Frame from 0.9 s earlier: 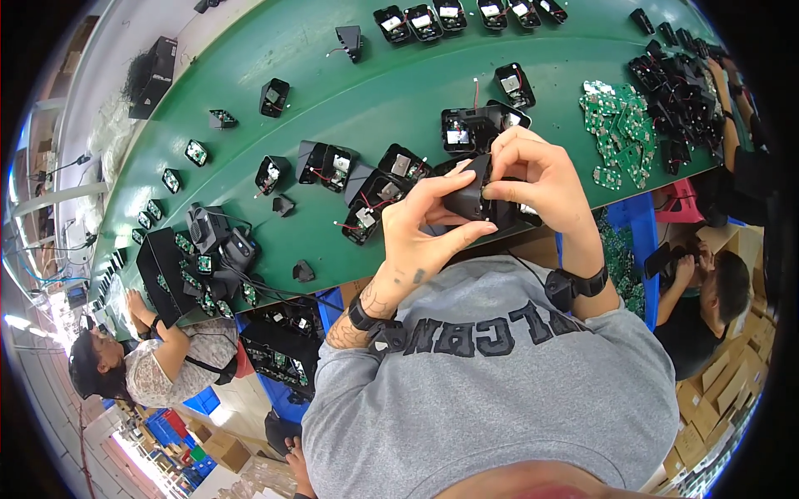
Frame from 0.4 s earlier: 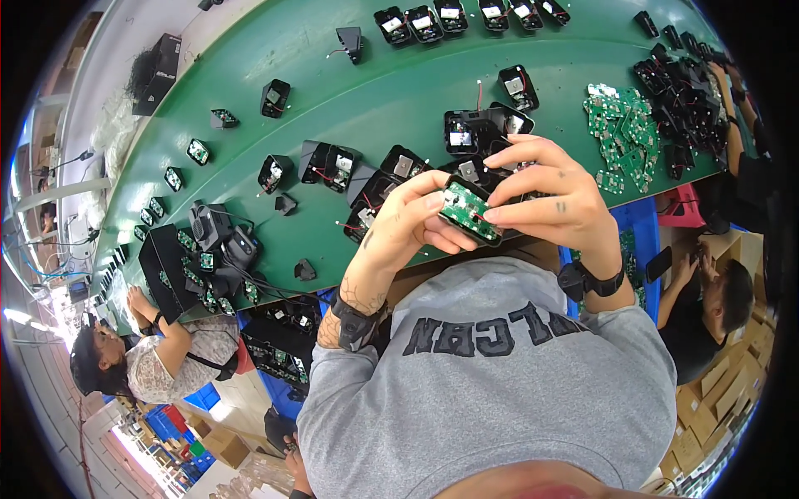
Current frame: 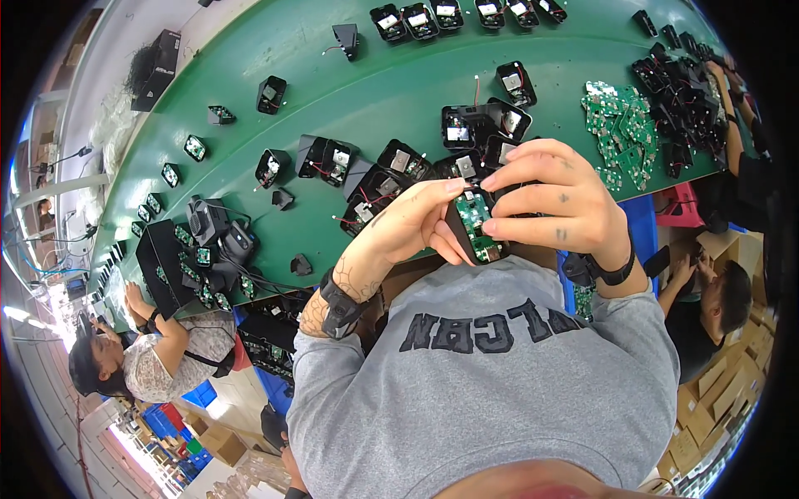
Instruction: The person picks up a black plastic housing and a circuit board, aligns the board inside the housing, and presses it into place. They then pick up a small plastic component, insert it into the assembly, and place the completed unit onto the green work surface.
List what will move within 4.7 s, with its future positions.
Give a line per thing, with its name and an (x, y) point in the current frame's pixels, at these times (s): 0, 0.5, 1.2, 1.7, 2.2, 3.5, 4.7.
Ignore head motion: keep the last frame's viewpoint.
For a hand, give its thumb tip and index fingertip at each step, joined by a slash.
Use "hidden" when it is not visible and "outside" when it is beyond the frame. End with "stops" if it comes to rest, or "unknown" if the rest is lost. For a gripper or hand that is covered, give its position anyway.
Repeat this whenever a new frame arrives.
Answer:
black housing with fitted circuit board: (476, 226) (463, 178) (350, 63) (268, 82) stops
black plastic housing: (271, 95) (271, 95) (271, 95) (271, 102) (271, 107) (456, 178) (466, 181)
left hand: (450, 176)/(480, 198) (481, 218)/(449, 159) (312, 80)/(315, 56) (280, 67)/(274, 56) (280, 105)/(275, 87) (428, 154)/(441, 135) (441, 166)/(457, 133)
right hand: (515, 229)/(502, 222) (489, 179)/(494, 171) (584, 168)/(585, 150) (599, 177)/(626, 173) (595, 158)/(610, 148) (478, 219)/(475, 178) (491, 213)/(489, 188)

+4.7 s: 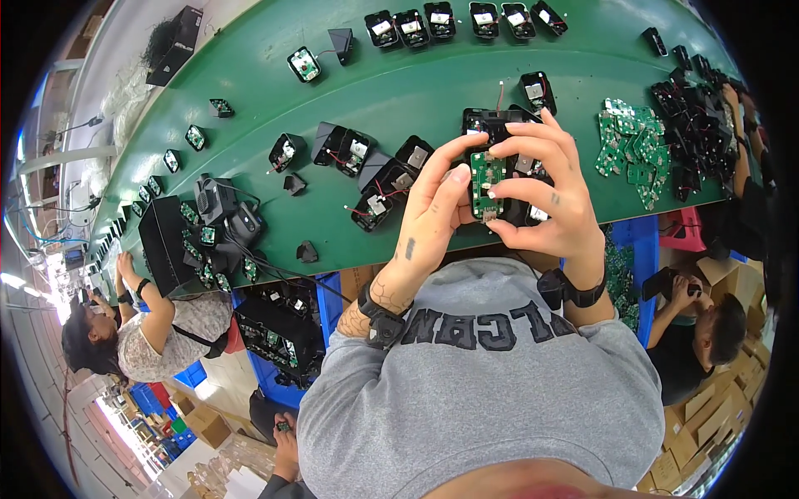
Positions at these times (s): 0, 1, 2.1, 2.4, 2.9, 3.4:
left hand: (461, 167)/(479, 137) (489, 195)/(490, 148) (488, 188)/(489, 145) (490, 198)/(482, 151) (498, 191)/(475, 149) (500, 195)/(472, 156)
right hand: (505, 218)/(506, 193) (506, 184)/(500, 145) (523, 183)/(504, 173) (523, 196)/(517, 208) (516, 198)/(511, 211) (511, 195)/(500, 198)

